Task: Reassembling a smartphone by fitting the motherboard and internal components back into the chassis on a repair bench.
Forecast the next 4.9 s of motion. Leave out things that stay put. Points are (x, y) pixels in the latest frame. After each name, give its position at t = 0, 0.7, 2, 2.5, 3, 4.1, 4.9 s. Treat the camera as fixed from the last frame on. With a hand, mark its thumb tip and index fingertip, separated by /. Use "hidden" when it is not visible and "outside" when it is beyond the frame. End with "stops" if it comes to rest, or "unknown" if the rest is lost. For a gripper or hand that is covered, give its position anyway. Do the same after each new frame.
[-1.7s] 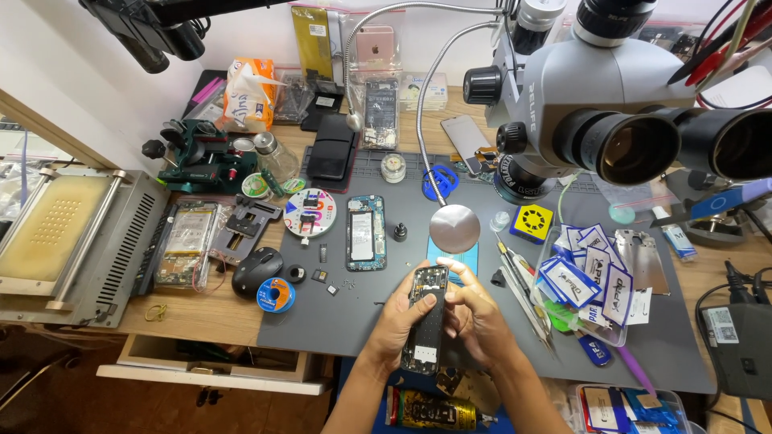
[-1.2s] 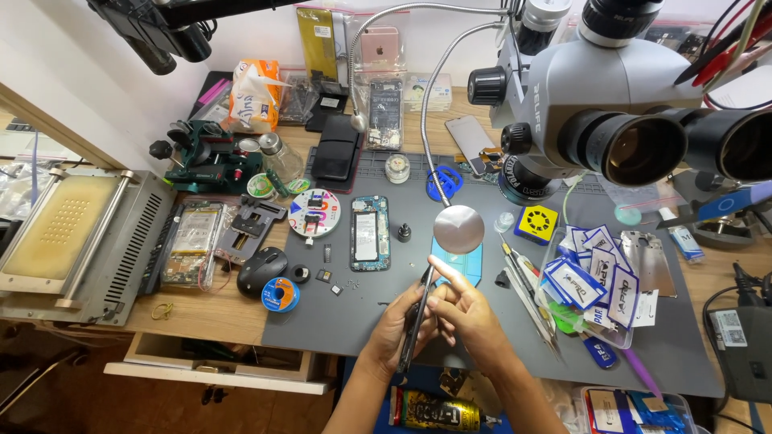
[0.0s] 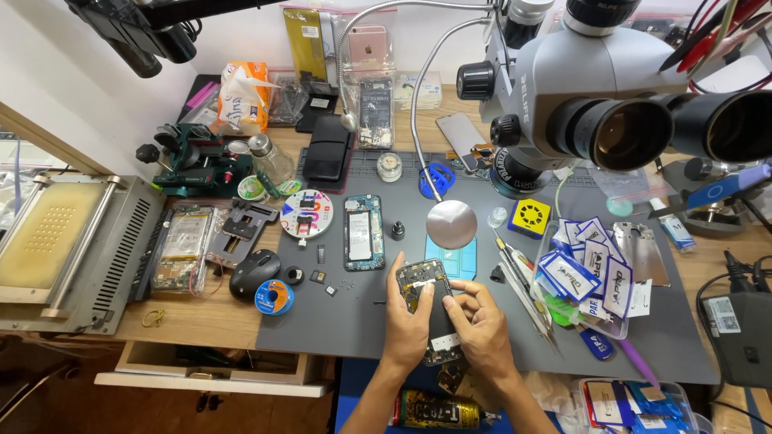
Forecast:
black phone chassis frame: (431, 312) (431, 317) (432, 320) (431, 319) (441, 314) (459, 301) (455, 304)
left hand: (427, 285)/(403, 254) (426, 291)/(401, 257) (429, 293)/(399, 259) (428, 293)/(398, 259) (410, 290)/(430, 296) (439, 306)/(435, 279) (433, 305)/(431, 273)
right hand: (447, 302)/(449, 284) (447, 308)/(450, 290) (448, 310)/(452, 293) (448, 311)/(449, 291) (459, 304)/(465, 282) (474, 292)/(475, 278) (470, 295)/(470, 284)

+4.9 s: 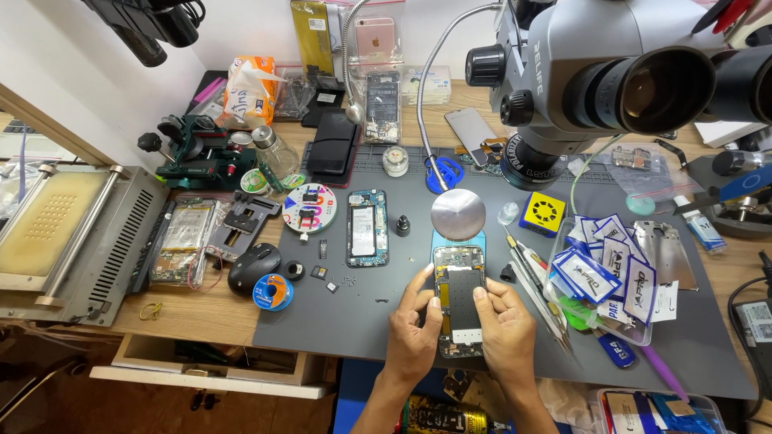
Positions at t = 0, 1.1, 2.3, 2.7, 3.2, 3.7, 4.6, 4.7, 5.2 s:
black phone chassis frame: (461, 301) (390, 313) (367, 226) (373, 227) (365, 225) stops
small black bottle: (403, 225) (403, 225) (403, 225) (403, 225) (403, 225) (403, 225) (425, 303) (424, 303) (429, 312)
black bottle cap: (508, 274) (508, 274) (508, 274) (508, 274) (508, 274) (487, 280) (445, 294) (439, 296) (447, 303)
left hand: (436, 301)/(435, 268) (373, 341)/(372, 311) (349, 234)/(340, 219) (354, 235)/(350, 225) (343, 273)/(347, 261) (411, 239)/(387, 223) (435, 304)/(431, 298) (438, 310)/(431, 300) (434, 322)/(433, 306)
right hand: (477, 292)/(477, 281) (429, 340)/(423, 310) (439, 326)/(430, 305) (441, 332)/(433, 312) (518, 305)/(510, 286) (500, 282)/(505, 275) (433, 292)/(463, 299) (438, 311)/(442, 268) (449, 311)/(455, 302)

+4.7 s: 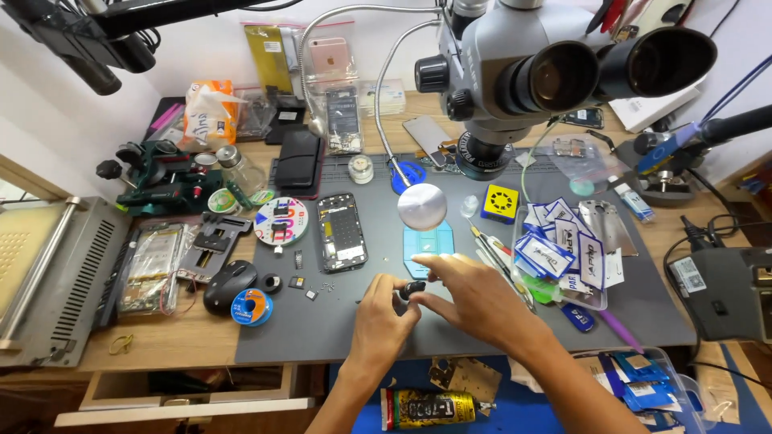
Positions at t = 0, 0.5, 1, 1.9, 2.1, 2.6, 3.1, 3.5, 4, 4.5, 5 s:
black phone chassis frame: (341, 233) (341, 233) (341, 233) (341, 233) (341, 233) (341, 231) (368, 227) (432, 260) stops
small black bottle: (403, 298) (409, 305) (417, 300) (550, 179) (544, 182) stops
black bottle cap: (416, 287) (424, 294) (431, 294) (557, 170) stops
left hand: (416, 302)/(409, 294) (414, 314)/(412, 299) (418, 317)/(416, 292) (398, 304)/(397, 282) (351, 302)/(358, 289) (314, 267)/(303, 239) (303, 258)/(297, 236) (319, 231)/(321, 228) (309, 240)/(307, 234) (308, 245)/(312, 234) (312, 247)/(314, 235)
right hand: (416, 300)/(415, 260) (427, 301)/(431, 291) (418, 316)/(417, 295) (550, 181)/(574, 148) (526, 234)/(526, 233) (357, 232)/(369, 222) (390, 228)/(398, 229) (457, 264)/(458, 258) (356, 234)/(368, 225) (339, 219)/(359, 223) (342, 223)/(361, 227)

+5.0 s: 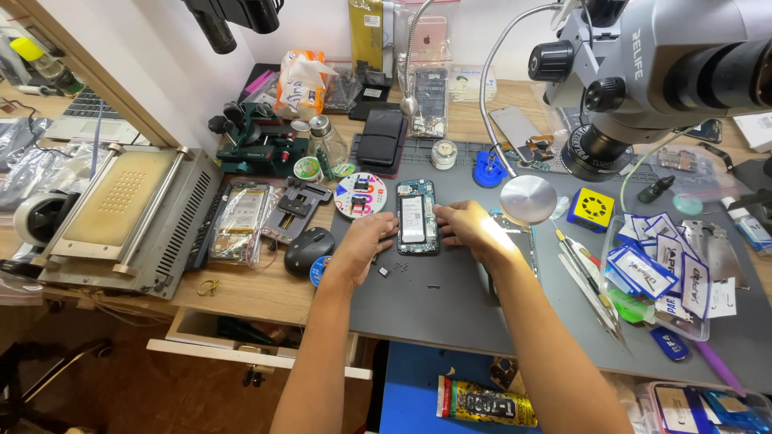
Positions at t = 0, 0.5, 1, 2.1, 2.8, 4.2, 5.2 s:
teal phone body with motherboard and battery: (417, 217) (415, 211) (434, 241) (387, 246) (412, 244) stops
left hand: (396, 226)/(394, 215) (398, 229)/(393, 216) (435, 244)/(430, 225) (384, 255)/(379, 236) (417, 262)/(402, 232) (437, 279)/(447, 263) (440, 266)/(446, 266)
right hand: (428, 207)/(442, 214) (412, 219)/(435, 205) (440, 254)/(453, 234) (467, 252)/(471, 248) (450, 277)/(447, 281) (455, 286)/(453, 264) (451, 276)/(452, 275)

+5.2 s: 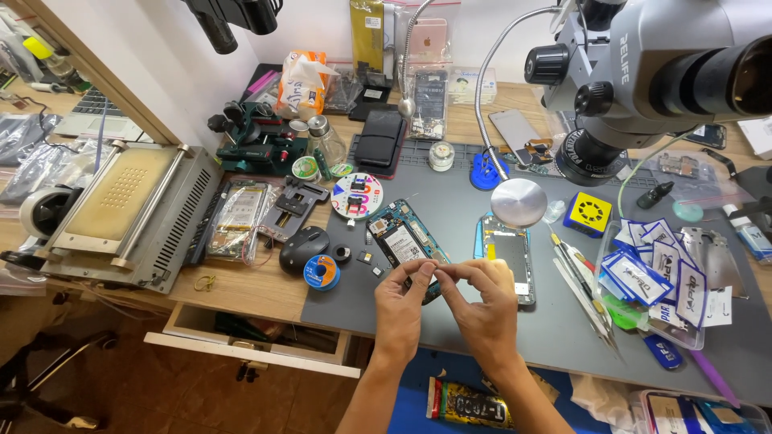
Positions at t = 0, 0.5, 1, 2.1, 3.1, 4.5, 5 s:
teal phone body with motherboard and battery: (409, 246) (411, 243) (412, 240) (418, 239) (422, 250) (426, 250) (429, 249)
left hand: (430, 265)/(436, 265) (432, 261)/(437, 259) (435, 260)/(442, 257) (435, 271)/(448, 247) (429, 266)/(430, 239) (438, 266)/(387, 239) (444, 269)/(411, 238)
right hand: (439, 275)/(440, 274) (442, 270)/(443, 264) (446, 271)/(450, 259) (456, 279)/(457, 277) (475, 290)/(470, 276) (471, 291)/(467, 280) (469, 292)/(467, 281)

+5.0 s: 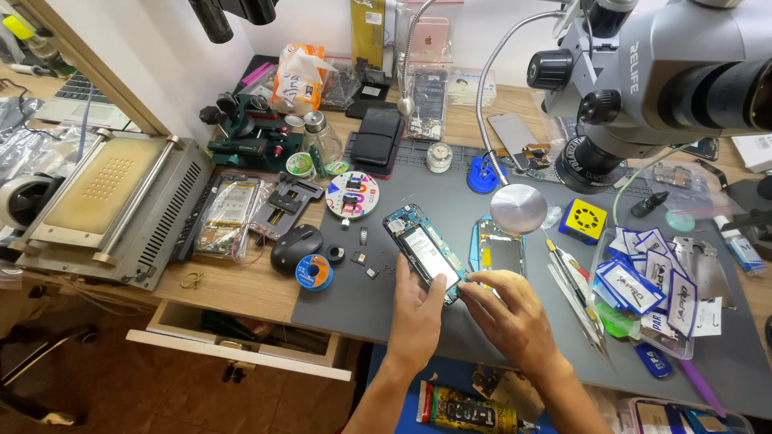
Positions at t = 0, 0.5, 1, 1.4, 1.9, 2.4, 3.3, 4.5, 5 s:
teal phone body with motherboard and battery: (426, 253) (430, 256) (432, 256) (434, 257) (434, 257) (433, 257) (431, 246) (445, 237) (437, 245)
left hand: (441, 274)/(408, 241) (440, 273)/(413, 242) (444, 276)/(413, 244) (451, 279)/(421, 242) (449, 279)/(422, 241) (443, 276)/(419, 242) (436, 258)/(425, 227) (454, 253)/(429, 223) (447, 267)/(427, 233)
right hand: (465, 298)/(464, 287) (467, 301)/(468, 284) (472, 300)/(464, 287) (469, 301)/(470, 290) (471, 300)/(470, 289) (473, 307)/(467, 289) (472, 291)/(468, 275) (487, 281)/(485, 265) (481, 289)/(477, 270)

